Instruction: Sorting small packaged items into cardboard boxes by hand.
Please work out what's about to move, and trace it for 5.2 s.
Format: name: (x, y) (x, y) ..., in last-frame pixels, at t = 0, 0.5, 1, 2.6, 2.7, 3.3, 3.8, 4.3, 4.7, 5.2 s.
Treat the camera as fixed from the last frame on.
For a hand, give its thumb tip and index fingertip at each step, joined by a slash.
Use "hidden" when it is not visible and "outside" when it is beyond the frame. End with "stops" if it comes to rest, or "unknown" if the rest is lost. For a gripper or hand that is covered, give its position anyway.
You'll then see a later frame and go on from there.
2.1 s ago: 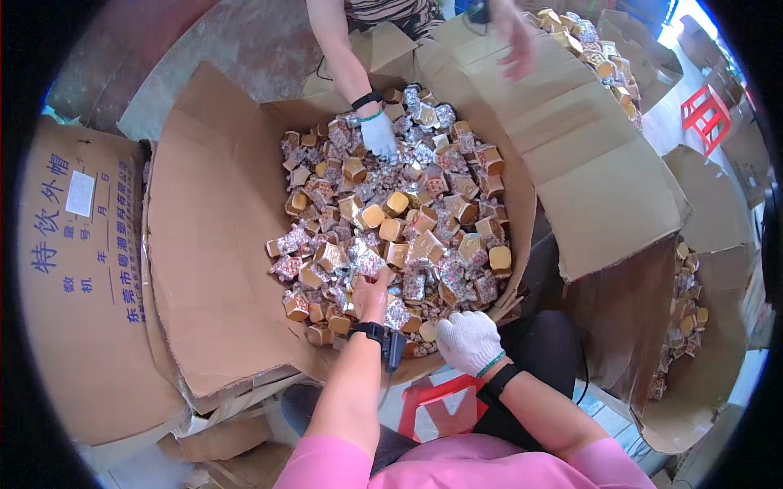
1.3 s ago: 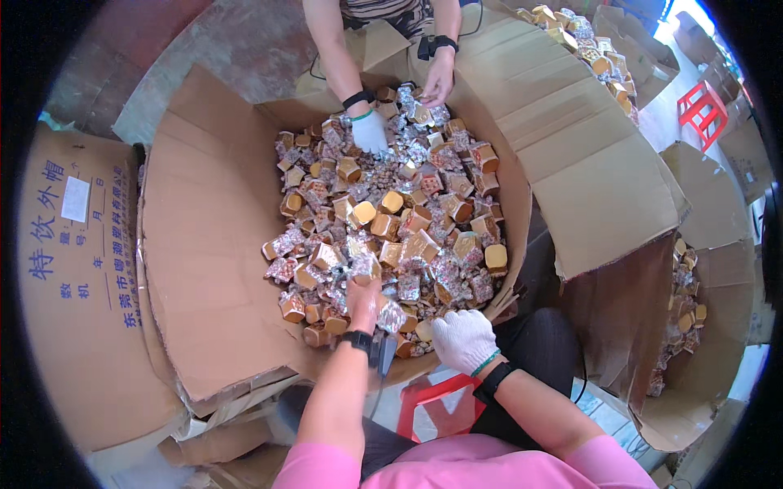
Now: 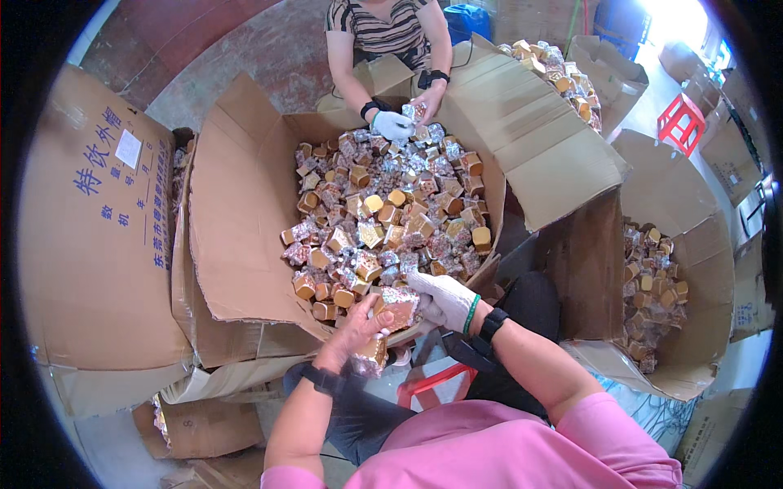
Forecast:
pair of gingerbread house ornaments: (389, 320) (380, 318) (369, 309) hidden hidden hidden hidden hidden hidden hidden
gingerbread house ornament: (418, 227) (418, 227) (418, 227) (417, 247) (408, 247) (405, 292) (400, 318) (403, 308) (389, 319) (401, 333)
left hand: (392, 315)/(382, 297) (376, 306)/(392, 306) (351, 287)/(371, 294) (428, 245)/(412, 231) (416, 238)/(407, 234) (383, 280)/(391, 275) (375, 292)/(385, 295) (380, 297)/(402, 295) (363, 307)/(372, 306) (376, 322)/(385, 316)
right hand: (413, 275)/(422, 296) (427, 268)/(435, 296) (436, 285)/(431, 286) (462, 313)/(459, 313) (462, 312)/(458, 313) (442, 301)/(440, 302) (407, 323)/(416, 325) (424, 298)/(428, 308) (461, 261)/(456, 255) (444, 233)/(449, 250)

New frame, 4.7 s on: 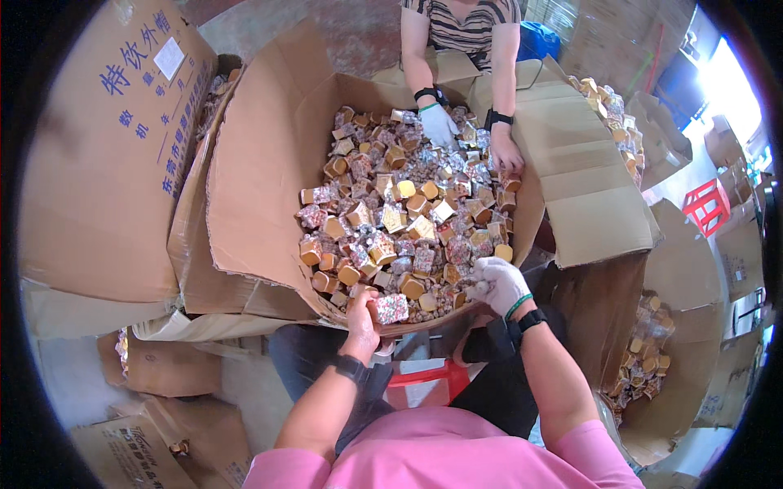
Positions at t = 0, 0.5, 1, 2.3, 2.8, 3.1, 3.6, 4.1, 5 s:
gingerbread house ornament: (389, 309) (396, 323) (392, 334) (380, 367) (369, 333) (371, 333) (368, 328) (365, 358) (370, 358)
gingerbread house ornament: hidden (460, 255) (423, 281) (405, 330) (379, 298) (385, 300) (371, 291) (373, 311) (360, 307)
gingerbread house ornament: hidden hidden hidden hidden (433, 260) (431, 265) (413, 282) (405, 312) (399, 307)
left hand: (368, 290)/(377, 292) (377, 309)/(388, 306) (385, 285)/(403, 295) (382, 320)/(408, 337) (357, 295)/(383, 301) (358, 296)/(385, 306) (349, 290)/(379, 291) (346, 305)/(386, 314) (342, 296)/(388, 301)
right hand: (482, 274)/(479, 266) (466, 239)/(465, 257) (448, 286)/(452, 288) (427, 328)/(431, 329) (437, 245)/(451, 257) (427, 249)/(447, 252) (438, 273)/(446, 283) (429, 312)/(437, 309) (435, 296)/(433, 315)

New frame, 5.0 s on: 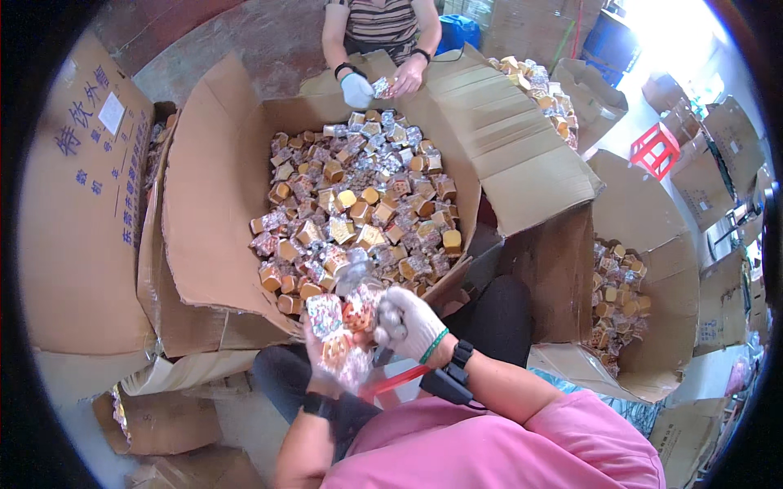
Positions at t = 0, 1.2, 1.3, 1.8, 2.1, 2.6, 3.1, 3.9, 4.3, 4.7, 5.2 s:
pair of gingerbread house ornaments: hidden hidden hidden (336, 259) (336, 259) (336, 259) (341, 253) (335, 256) (346, 252) (347, 253) (343, 302)
left hand: (306, 309)/(349, 304) (542, 270)/(537, 262) (526, 266)/(526, 262) (320, 301)/(323, 302) (327, 302)/(328, 308) (335, 270)/(320, 262) (353, 271)/(335, 253) (349, 257)/(318, 265) (360, 264)/(328, 250) (360, 267)/(325, 248) (358, 321)/(326, 291)
right hand: (391, 290)/(393, 307) (410, 315)/(407, 324) (407, 315)/(404, 325) (411, 326)/(411, 337) (416, 330)/(416, 340) (415, 333)/(418, 343) (409, 334)/(410, 346) (408, 336)/(405, 349) (408, 336)/(403, 350) (402, 341)/(406, 358) (427, 308)/(417, 313)

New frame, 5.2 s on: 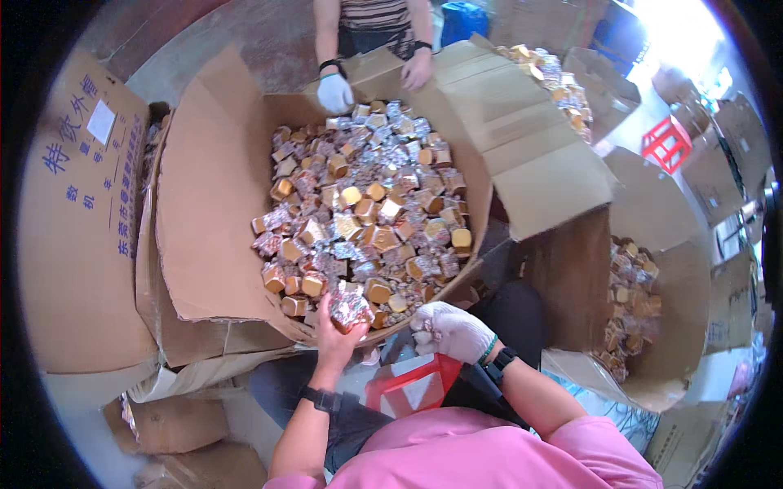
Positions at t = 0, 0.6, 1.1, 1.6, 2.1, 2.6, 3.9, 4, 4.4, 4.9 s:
pair of gingerbread house ornaments: (350, 307) (352, 324) (364, 327) (369, 340) (361, 357) (376, 371) (649, 300) hidden hidden hidden
left hand: (365, 325)/(332, 294) (370, 342)/(328, 305) (374, 352)/(352, 300) (381, 358)/(365, 317) (321, 349)/(356, 331) (326, 347)/(378, 340) (586, 343)/(592, 295) (537, 311)/(532, 294) (301, 300)/(296, 303) (303, 297)/(284, 298)
right hand: (437, 316)/(426, 321) (399, 268)/(409, 249) (370, 319)/(387, 328) (393, 282)/(401, 296) (374, 335)/(384, 336) (389, 341)/(409, 356) (446, 315)/(444, 317) (444, 331)/(443, 326) (437, 317)/(432, 323) (423, 328)/(422, 336)

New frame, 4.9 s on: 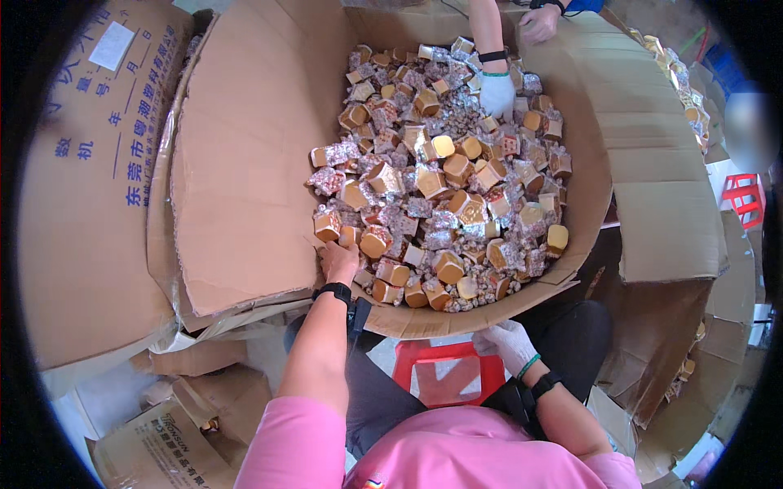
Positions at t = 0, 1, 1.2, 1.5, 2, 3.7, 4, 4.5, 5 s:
pair of gingerbread house ornaments: (347, 238) (369, 237) (350, 241) (364, 242) (427, 323) (400, 320) (407, 329) (435, 333) (434, 351)
left hand: (353, 247)/(331, 243) (386, 238)/(358, 238) (355, 245)/(340, 241) (335, 239)/(358, 236) (384, 311)/(429, 302) (372, 294)/(396, 304) (382, 292)/(414, 305) (433, 338)/(425, 311) (441, 353)/(438, 316)
right hand: (485, 326)/(479, 331) (476, 333)/(474, 338) (472, 333)/(470, 337) (476, 341)/(472, 350) (462, 317)/(455, 306) (424, 369)/(434, 362) (434, 365)/(431, 372) (492, 302)/(487, 332) (494, 325)/(495, 349)

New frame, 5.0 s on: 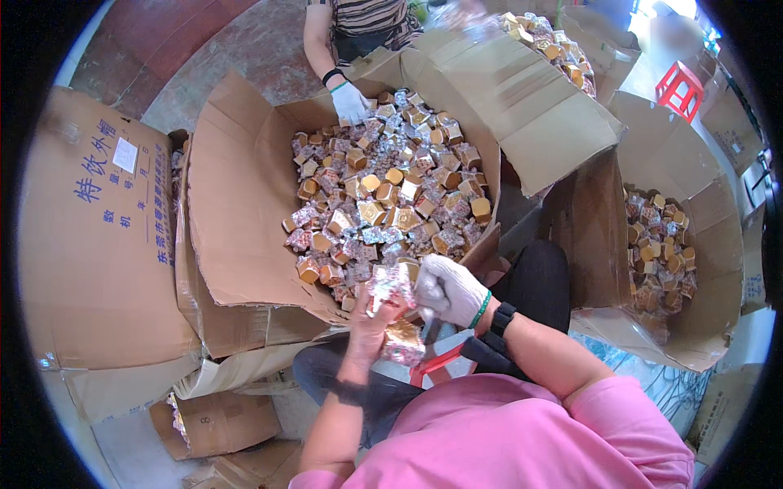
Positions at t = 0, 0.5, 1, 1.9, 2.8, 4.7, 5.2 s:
pair of gingerbread house ornaments: (395, 313) (368, 312) (635, 223) hidden hidden hidden hidden
gingerbread house ornament: hidden hidden hidden hidden (373, 299) (374, 287) (380, 269)
left hand: (395, 307)/(390, 287) (349, 298)/(365, 295) (585, 226)/(572, 216) (371, 288)/(362, 292) (373, 297)/(369, 301) (368, 272)/(376, 274) (377, 250)/(374, 251)
right hand: (422, 269)/(433, 288) (439, 267)/(444, 246) (449, 279)/(446, 264) (448, 284)/(454, 279) (445, 288)/(455, 282) (420, 250)/(420, 254) (452, 280)/(445, 276)

